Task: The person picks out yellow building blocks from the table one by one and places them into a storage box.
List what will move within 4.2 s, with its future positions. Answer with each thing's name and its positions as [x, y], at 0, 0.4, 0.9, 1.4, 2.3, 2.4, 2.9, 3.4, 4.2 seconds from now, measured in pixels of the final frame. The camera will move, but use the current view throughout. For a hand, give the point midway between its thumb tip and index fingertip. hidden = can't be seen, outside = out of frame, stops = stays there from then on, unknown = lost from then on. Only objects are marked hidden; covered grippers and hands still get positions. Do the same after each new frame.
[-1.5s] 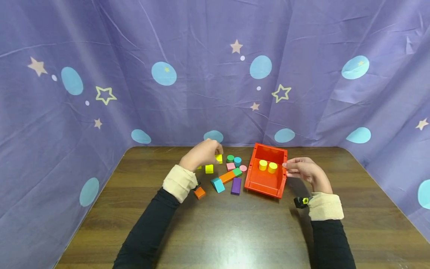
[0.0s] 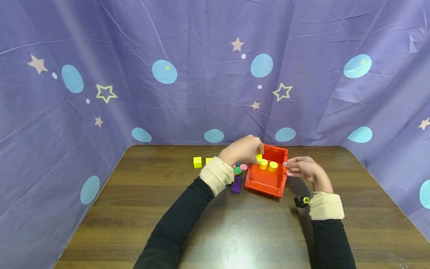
small yellow square block: [259, 158] [266, 160] [274, 161] [275, 163] [276, 170] [276, 171] [277, 173] stops
left hand: [255, 159] [261, 162] [268, 163] [267, 164] [270, 171] stops

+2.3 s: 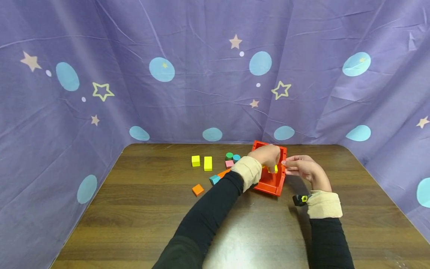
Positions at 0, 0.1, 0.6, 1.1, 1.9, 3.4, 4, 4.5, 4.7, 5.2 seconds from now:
small yellow square block: [275, 169] [275, 170] [275, 172] [275, 173] [275, 174] hidden [273, 177] stops

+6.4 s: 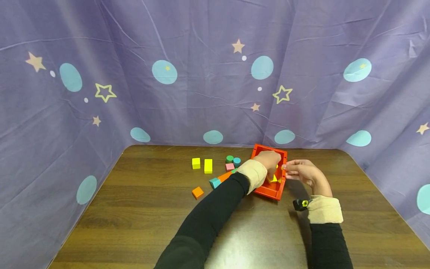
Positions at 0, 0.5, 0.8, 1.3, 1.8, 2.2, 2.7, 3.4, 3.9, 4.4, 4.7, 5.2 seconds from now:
left hand: [268, 175] [263, 162] [257, 154] [235, 147] [218, 147] [212, 147] [208, 159] [206, 164] [206, 168] stops

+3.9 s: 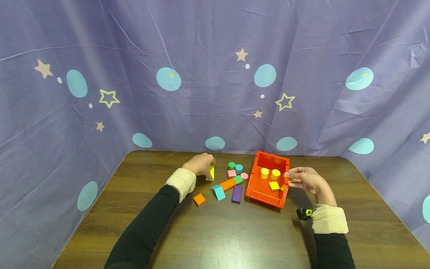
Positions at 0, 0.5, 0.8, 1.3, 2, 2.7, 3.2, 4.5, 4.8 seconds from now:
yellow rectangular block: [211, 173] [211, 173] [211, 173] [211, 173] [211, 171] [214, 158] [219, 152] [243, 151] [247, 153]
left hand: [208, 174] [208, 175] [208, 176] [208, 176] [207, 174] [212, 158] [217, 153] [240, 152] [244, 153]

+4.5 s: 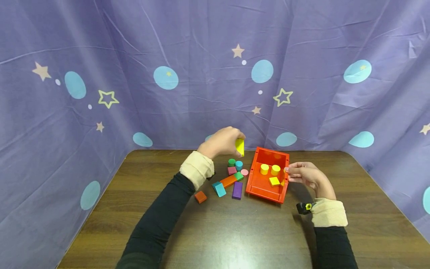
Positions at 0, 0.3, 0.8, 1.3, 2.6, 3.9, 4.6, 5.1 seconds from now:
yellow rectangular block: [240, 147] [244, 149] [250, 151] [255, 155] [266, 167] [267, 178] [267, 182] [268, 184]
left hand: [238, 149] [243, 150] [248, 153] [253, 158] [264, 168] [265, 179] [268, 181] [269, 182]

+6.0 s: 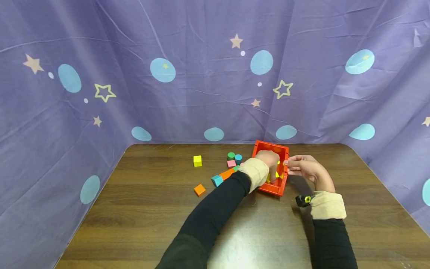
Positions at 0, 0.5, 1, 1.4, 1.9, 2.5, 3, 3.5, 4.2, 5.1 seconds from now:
left hand: [267, 176] [267, 174] [268, 172] [269, 174] [271, 174] [270, 174] [270, 176] [272, 171] [263, 154] [241, 142]

